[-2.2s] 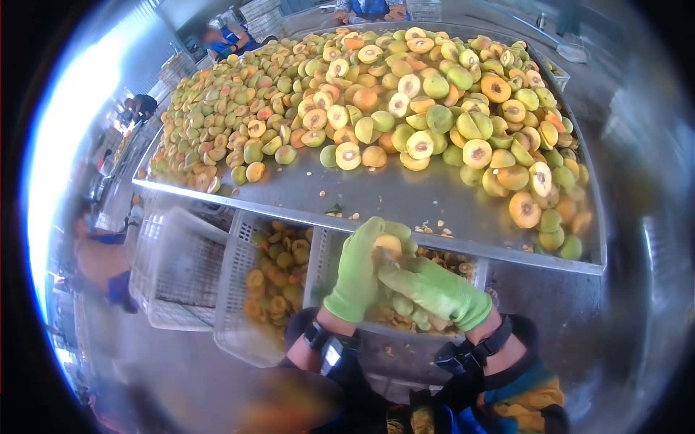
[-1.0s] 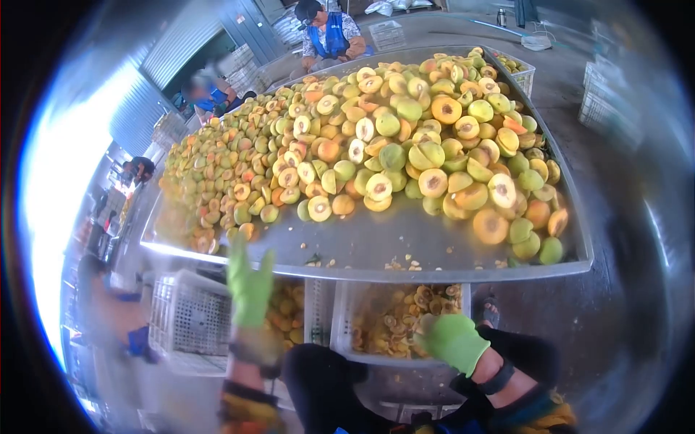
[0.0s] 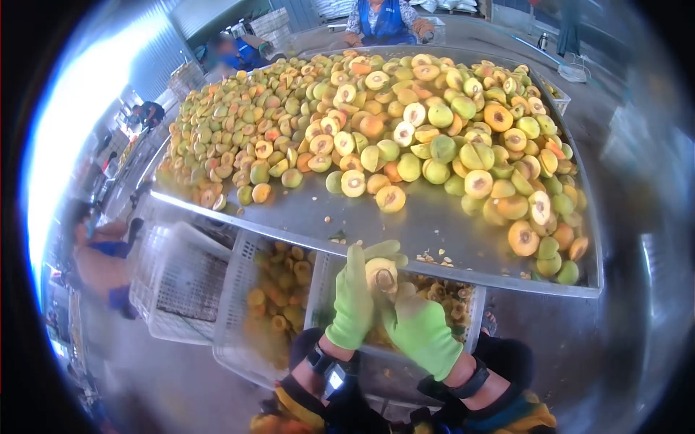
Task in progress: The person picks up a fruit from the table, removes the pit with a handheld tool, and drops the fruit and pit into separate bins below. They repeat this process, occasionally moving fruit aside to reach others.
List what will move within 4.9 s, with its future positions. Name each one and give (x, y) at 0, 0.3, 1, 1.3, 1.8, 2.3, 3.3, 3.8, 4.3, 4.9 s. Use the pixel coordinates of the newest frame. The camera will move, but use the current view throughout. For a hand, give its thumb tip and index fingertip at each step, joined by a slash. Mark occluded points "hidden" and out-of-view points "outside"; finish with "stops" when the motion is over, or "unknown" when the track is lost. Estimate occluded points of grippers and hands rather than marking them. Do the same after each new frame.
metal pitting tool: (389, 286) (373, 286) (396, 315) (426, 315) (458, 284) (401, 268) (419, 308) (434, 304) (445, 300) (413, 273)
yellow peach half: (380, 273) (369, 276) (372, 288) (278, 279) hidden hidden hidden hidden hidden hidden
yellow peach half: (390, 199) (390, 199) (390, 199) (390, 199) (402, 191) (390, 259) (366, 266) (376, 283) hidden hidden
orange peach half: (378, 183) (378, 183) (378, 183) (378, 183) (378, 183) (378, 183) (378, 183) (378, 183) (392, 185) (403, 263)
left hand: (354, 247)/(391, 247) (346, 242)/(379, 252) (368, 251)/(390, 273) (285, 258)/(289, 250) (409, 197)/(390, 180) (370, 237)/(400, 239) (377, 257)/(388, 246) (368, 282)/(367, 263) (399, 196)/(386, 178) (399, 249)/(411, 236)
right hand: (385, 302)/(399, 302) (369, 309)/(383, 300) (394, 329)/(401, 343) (427, 326)/(433, 319) (451, 290)/(463, 288) (396, 282)/(408, 271) (418, 321)/(416, 347) (411, 324)/(415, 319) (443, 309)/(450, 302) (408, 285)/(421, 275)

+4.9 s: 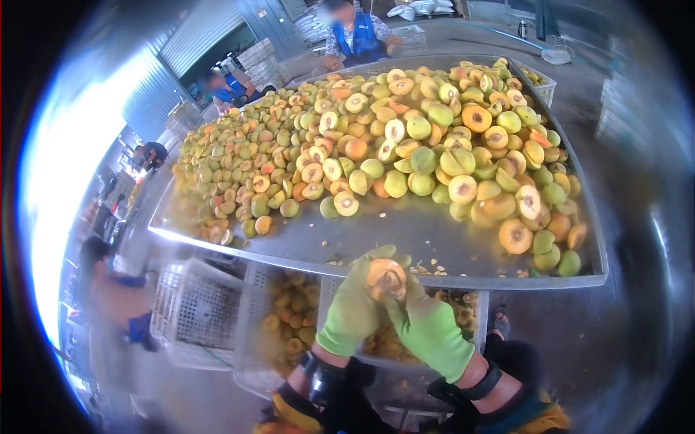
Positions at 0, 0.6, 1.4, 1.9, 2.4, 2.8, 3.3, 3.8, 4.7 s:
metal pitting tool: (394, 286) (375, 282) (373, 287) (357, 298) hidden hidden hidden hidden hidden
orange peach half: (386, 278) (363, 272) (361, 277) (347, 285) (331, 277) (349, 274) (367, 272) hidden hidden
left hand: (374, 265)/(390, 251) (333, 256)/(363, 247) (333, 260)/(359, 253) (327, 272)/(349, 261) (318, 271)/(330, 259) (340, 271)/(344, 255) (363, 264)/(369, 253) (357, 265)/(367, 258) (361, 302)/(364, 291)
right hand: (389, 298)/(403, 287) (370, 298)/(375, 284) (364, 301)/(373, 303) (349, 309)/(353, 314) (349, 306)/(345, 293) (326, 300)/(329, 308) (356, 291)/(356, 315) (368, 297)/(367, 321) (385, 337)/(374, 365)

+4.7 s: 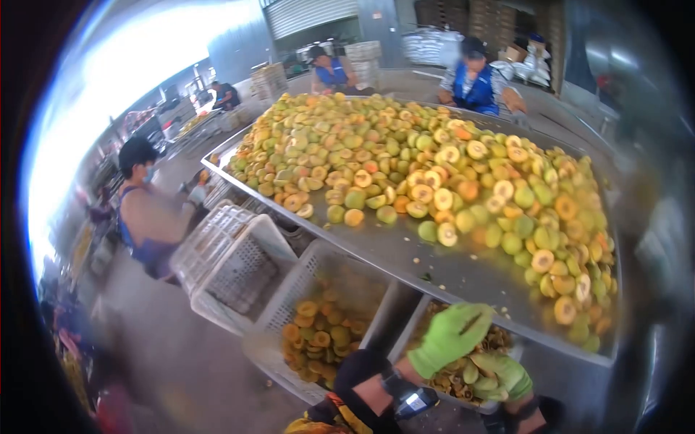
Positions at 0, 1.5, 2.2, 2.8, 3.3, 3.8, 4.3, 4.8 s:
metal pitting tool: hidden (499, 330) (477, 319) (487, 323) (466, 331) (477, 331) hidden hidden
yellow-green peach half: (466, 221) (492, 311) (480, 309) (482, 311) (468, 316) (480, 323) (486, 327) hidden
left hand: (484, 321)/(487, 313) (484, 302)/(486, 296) (473, 288)/(480, 293) (471, 290)/(484, 288) (471, 303)/(471, 305) (471, 304)/(480, 307) (485, 313)/(490, 320) (496, 331)/(494, 332)
right hand: (481, 356)/(466, 377) (494, 340)/(499, 342) (471, 332)/(465, 323) (483, 329)/(494, 327) (460, 341)/(471, 342) (475, 345)/(464, 344) (479, 345)/(470, 354) (488, 349)/(474, 372)

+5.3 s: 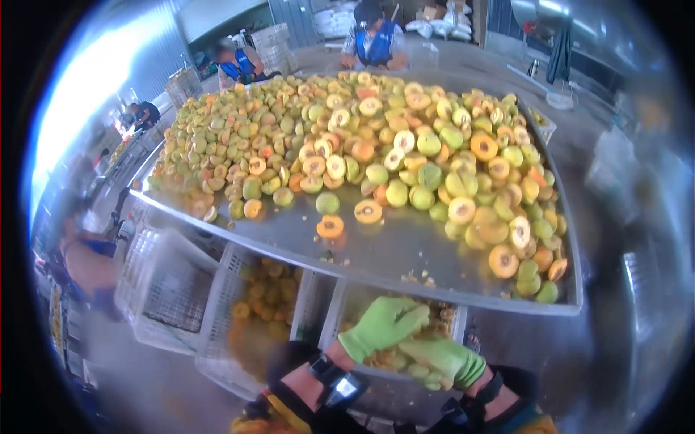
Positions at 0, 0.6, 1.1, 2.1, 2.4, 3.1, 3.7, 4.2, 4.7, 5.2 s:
metal pitting tool: hidden (403, 346) (413, 337) (362, 300) (373, 311) (391, 296) (405, 285) (378, 290) (374, 294) (394, 307)
orange peach half: (330, 226) (330, 226) (334, 218) (351, 286) (374, 298) hidden hidden hidden hidden hidden
yellow peach half: (368, 212) (368, 212) (368, 212) (368, 212) (368, 212) (368, 212) (394, 267) (375, 280) (372, 279) (393, 294)
left hand: (422, 314)/(419, 316) (276, 286)/(291, 284) (337, 225)/(327, 220) (339, 255)/(368, 264) (374, 270)/(391, 283) (341, 220)/(323, 204) (393, 255)/(399, 249) (361, 263)/(372, 258) (359, 269)/(371, 261) (379, 272)/(396, 278)
right hand: (405, 338)/(400, 356) (402, 364)/(399, 368) (406, 356)/(411, 347) (356, 322)/(362, 317) (366, 319)/(369, 345) (423, 350)/(427, 347) (397, 299)/(408, 298) (369, 309)/(379, 306) (361, 311)/(370, 305) (391, 311)/(388, 344)

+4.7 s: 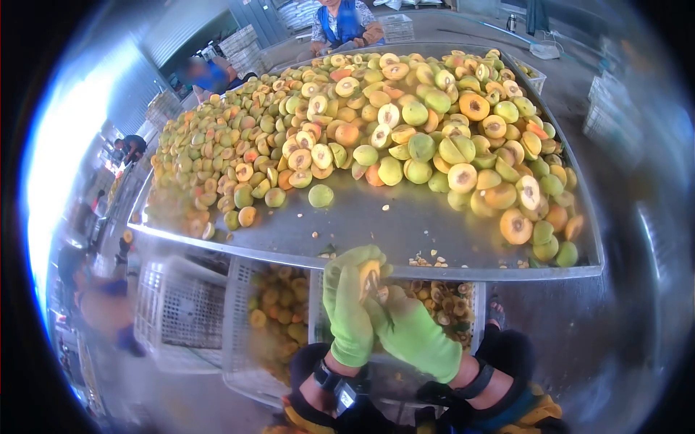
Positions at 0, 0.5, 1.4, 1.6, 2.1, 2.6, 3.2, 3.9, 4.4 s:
metal pitting tool: (377, 289) (399, 302) (420, 324) (419, 333) hidden hidden hidden (534, 323) hidden
yellow peach half: (369, 276) (397, 287) (424, 304) (363, 270) hidden hidden hidden hidden hidden
yellow-green peach half: (390, 170) (390, 170) (390, 170) (390, 170) (390, 170) (397, 181) (388, 249) hidden hidden
left hand: (353, 267)/(366, 256) (377, 266)/(398, 268) (414, 287)/(419, 296) (338, 246)/(368, 244) (319, 229)/(312, 198) (396, 189)/(397, 169) (391, 264)/(391, 226) unknown
right hand: (366, 311)/(376, 301) (395, 309)/(400, 343) (417, 337)/(420, 361) (422, 351)/(427, 363) (445, 341)/(445, 340) (463, 301)/(469, 293) (417, 302)/(419, 297) (510, 350)/(500, 339) unknown

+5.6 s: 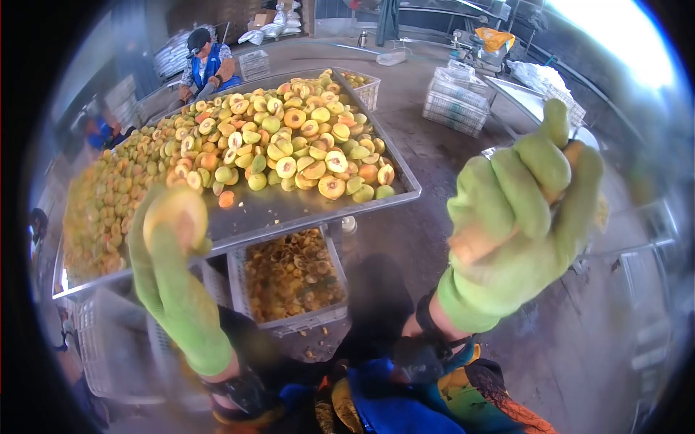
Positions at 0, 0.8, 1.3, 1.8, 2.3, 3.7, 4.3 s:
metal pitting tool: (565, 161) (419, 173) (399, 172) (345, 179) (245, 222) hidden (287, 266)
yellow-green peach half: (176, 221) (212, 226) (209, 235) (212, 238) (226, 214) hidden (226, 226)
left hand: (156, 224)/(158, 194) (196, 220)/(205, 210) (195, 225)/(206, 216) (195, 224)/(218, 226) (214, 208)/(230, 201) (270, 241)/(274, 247) (205, 218)/(221, 210)
right hand: (577, 146)/(556, 124) (431, 165)/(433, 162) (419, 157)/(409, 157) (359, 152)/(347, 157) (245, 230)/(252, 225) (251, 254)/(262, 269) (284, 278)/(290, 276)

